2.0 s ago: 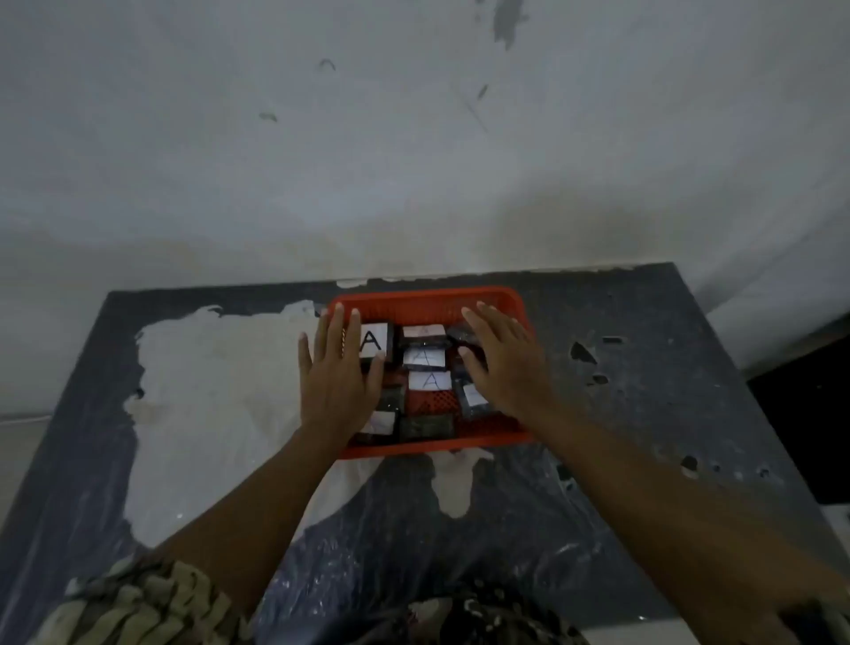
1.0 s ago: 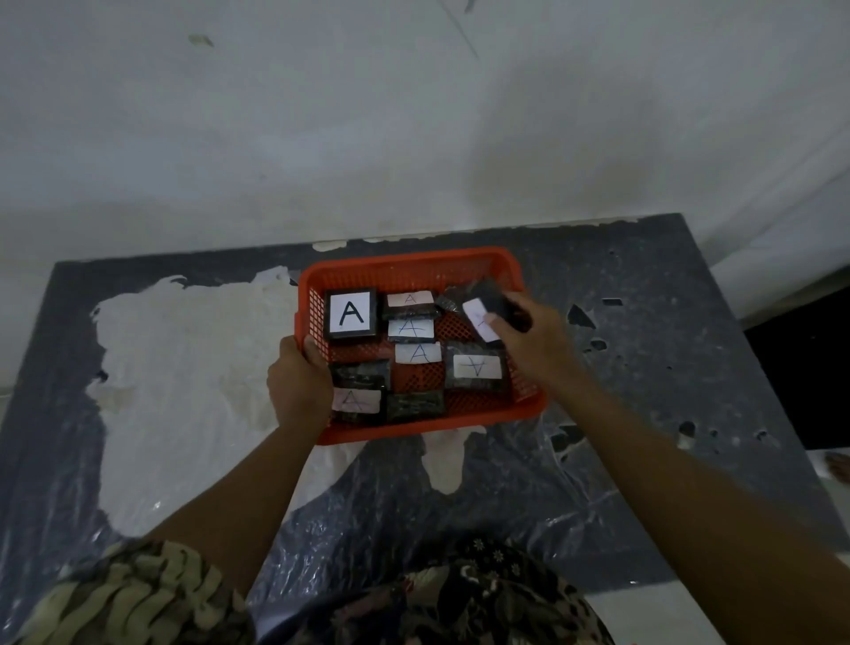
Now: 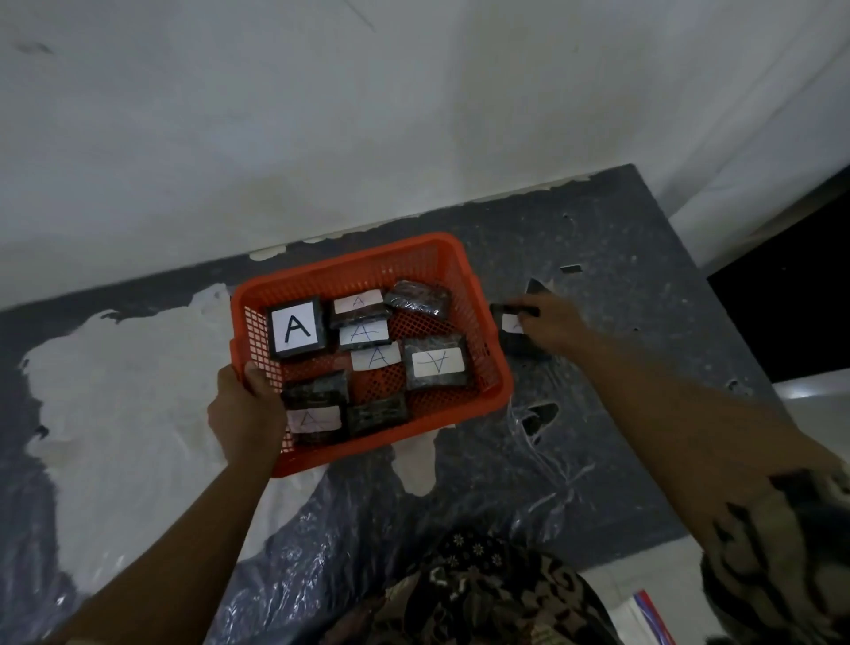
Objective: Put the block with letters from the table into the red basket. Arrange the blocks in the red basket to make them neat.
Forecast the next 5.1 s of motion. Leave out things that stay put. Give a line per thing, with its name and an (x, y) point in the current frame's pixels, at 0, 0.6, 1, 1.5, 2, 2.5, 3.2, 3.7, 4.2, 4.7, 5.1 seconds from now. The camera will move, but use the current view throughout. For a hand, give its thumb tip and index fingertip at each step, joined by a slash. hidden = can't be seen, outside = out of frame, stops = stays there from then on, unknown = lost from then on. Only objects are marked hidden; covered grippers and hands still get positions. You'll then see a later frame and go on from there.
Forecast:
plastic-wrapped black block with blue A label: (418, 298) (402, 297) (412, 275) (498, 239) (504, 274) (521, 279) stops
black block with wide white A label: (363, 334) (363, 334) (363, 334) (363, 334) (363, 334) (363, 334) (359, 333) (359, 334) (370, 375) (361, 367) (357, 367)
left hand: (252, 363)/(244, 372) (252, 362)/(245, 371) (252, 360)/(244, 371) (253, 361)/(244, 371) (255, 361)/(246, 371) (260, 360)/(234, 353) (304, 268)/(297, 269) (302, 268)/(292, 281) stops
right hand: (525, 316)/(507, 303) (403, 307)/(400, 273) (416, 277)/(410, 261) (508, 235)/(500, 225) (512, 269)/(506, 256) (447, 230)/(444, 218) (361, 322)/(373, 304) (369, 338)/(389, 293) (387, 366)/(382, 355) (382, 343)/(383, 336) (361, 323)/(356, 299)

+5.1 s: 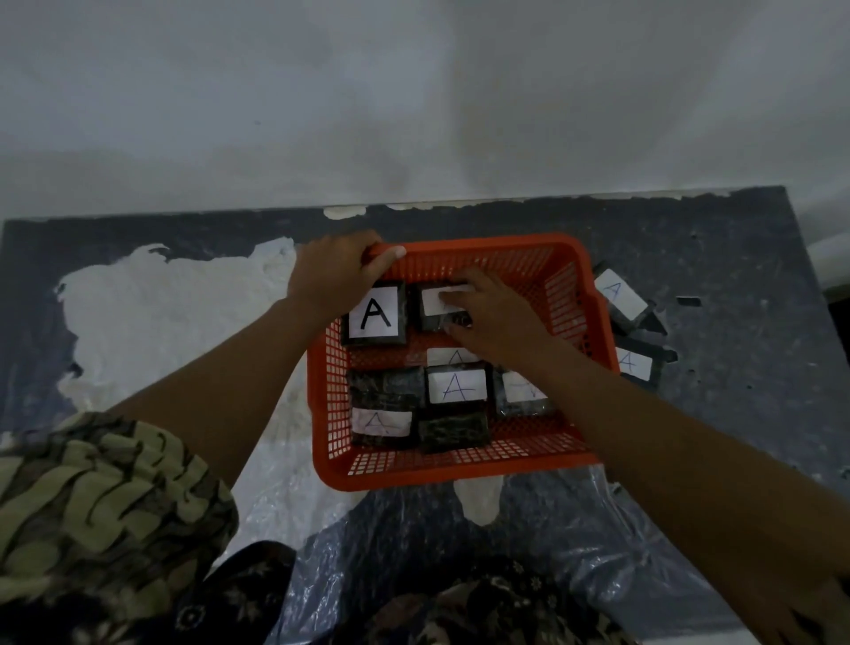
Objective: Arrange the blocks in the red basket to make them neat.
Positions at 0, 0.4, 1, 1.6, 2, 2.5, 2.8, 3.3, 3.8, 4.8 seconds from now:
long black block with pinkish A label: (386, 388) (386, 388) (386, 388) (386, 388) (386, 388) (386, 388) (386, 385) (382, 369) stops
right hand: (449, 322)/(444, 291) (450, 434)/(439, 417) (469, 410)/(448, 401) (463, 419)/(452, 400) (469, 420)/(460, 405) (395, 330)/(406, 329) (403, 379)/(408, 359) (413, 373)/(402, 350) (406, 393)/(406, 365) (464, 403)/(452, 360)

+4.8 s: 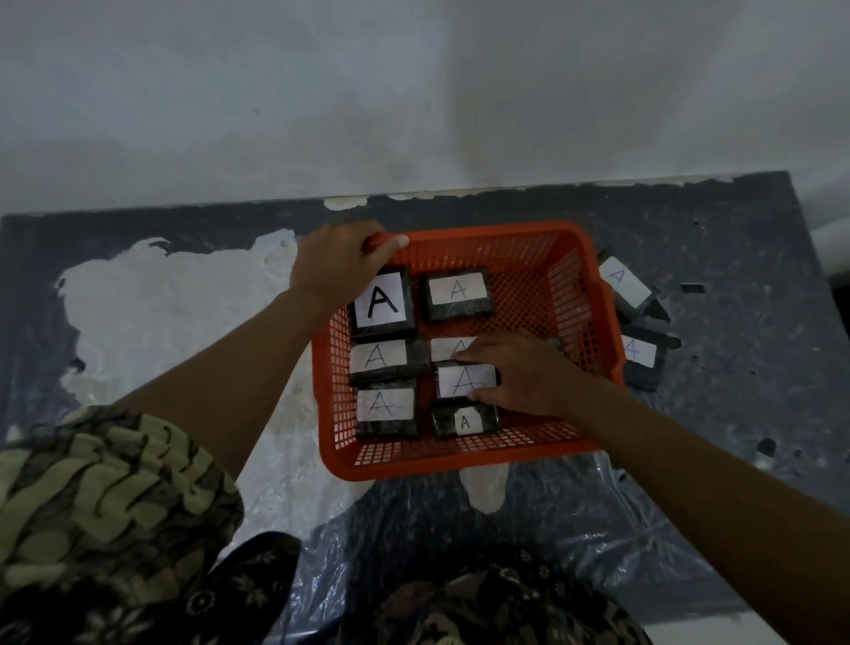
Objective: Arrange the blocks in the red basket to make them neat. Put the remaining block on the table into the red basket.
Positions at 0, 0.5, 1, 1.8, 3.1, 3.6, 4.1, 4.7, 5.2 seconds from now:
large black block with small white A label: (641, 356) (641, 356) (641, 356) (641, 356) (640, 353) (640, 268) (532, 283) (519, 291) (544, 290)
black block with wide white A label: (466, 382) (467, 364) (459, 340) (464, 347) stops
left hand: (401, 236)/(382, 244) (401, 236)/(381, 245) (399, 236)/(381, 247) (405, 238)/(382, 252) (491, 236)/(467, 237) (487, 237)/(462, 243) (485, 238)/(467, 235) stops
right hand: (469, 392)/(457, 350) (476, 393)/(458, 340) (472, 363)/(467, 331) (524, 390)/(511, 357) (612, 362)/(641, 347) (627, 276)/(691, 233) (523, 297)/(550, 253) (526, 321)/(519, 273) (536, 314)/(531, 300)

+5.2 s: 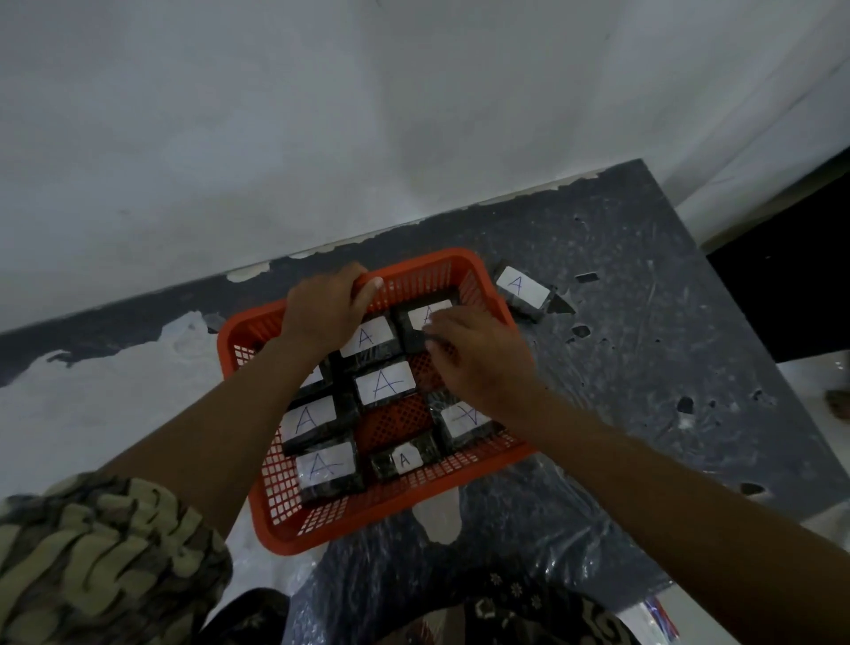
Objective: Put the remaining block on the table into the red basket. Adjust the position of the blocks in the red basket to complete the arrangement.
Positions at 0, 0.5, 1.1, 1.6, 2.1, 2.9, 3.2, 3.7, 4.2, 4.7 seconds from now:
plastic-wrapped black block with blue A label: (523, 291) (516, 285) (516, 278) (444, 333) (437, 365) (433, 370) (434, 371) (432, 383) (450, 375) (469, 368)
right hand: (435, 340)/(429, 328) (509, 291)/(520, 281) (513, 276)/(525, 265) (441, 339)/(434, 306) (444, 357)/(426, 331) (443, 354)/(422, 339) (442, 353)/(420, 335) (442, 354)/(427, 350) (403, 412)/(392, 368) (397, 404)/(372, 366)

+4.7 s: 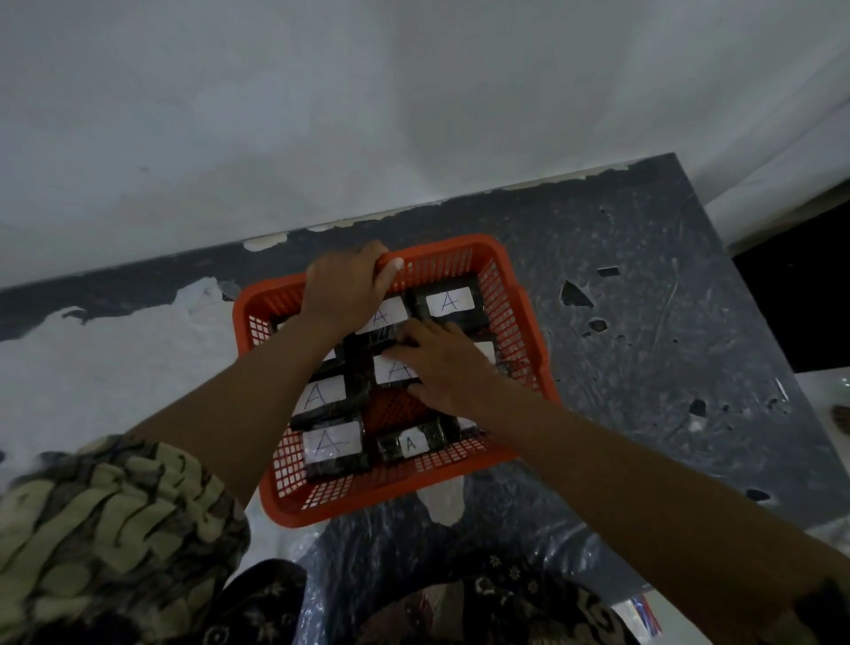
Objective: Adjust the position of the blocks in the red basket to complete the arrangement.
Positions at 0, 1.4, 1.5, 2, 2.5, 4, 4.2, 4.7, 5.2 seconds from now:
plastic-wrapped black block with blue A label: (483, 354) (456, 356) (452, 356) (452, 355) (450, 360) (516, 305) (520, 305) (516, 300) (507, 301)
black block with wide white A label: (394, 368) (398, 370) (398, 370) (398, 370) (398, 370) (424, 366) (425, 355) (474, 350) (475, 347)
left hand: (398, 259)/(381, 255) (399, 259)/(380, 257) (399, 259)/(381, 258) (398, 260)/(381, 259) (398, 259)/(381, 256) (432, 384)/(431, 347) (429, 376)/(428, 340) (466, 368)/(466, 346) (459, 370)/(466, 352)
right hand: (409, 384)/(386, 345) (449, 354)/(449, 344) (453, 370)/(453, 361) (454, 380)/(455, 362) (456, 366)/(451, 320) (522, 307)/(527, 280) (528, 302)/(534, 275) (524, 299)/(530, 273) (514, 301)/(521, 275)

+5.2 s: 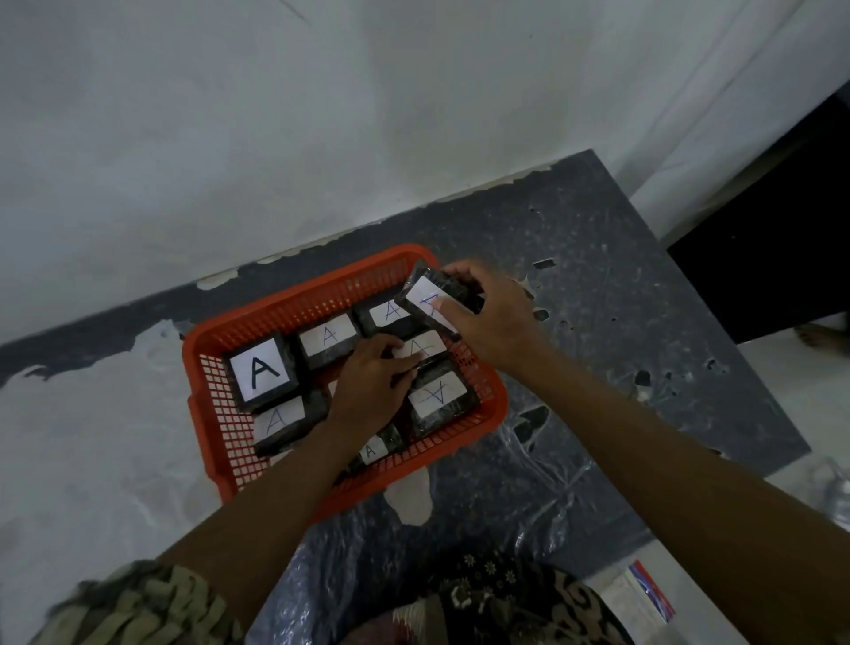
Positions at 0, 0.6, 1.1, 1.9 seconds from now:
plastic-wrapped black block with blue A label: (434, 301) (368, 375) (343, 384) (344, 380)
left hand: (409, 373)/(415, 355) (280, 337)/(261, 297) (261, 310)/(255, 304) (261, 310)/(255, 305)
right hand: (438, 300)/(441, 275) (368, 373)/(359, 351) (344, 380)/(329, 352) (365, 403)/(348, 367)

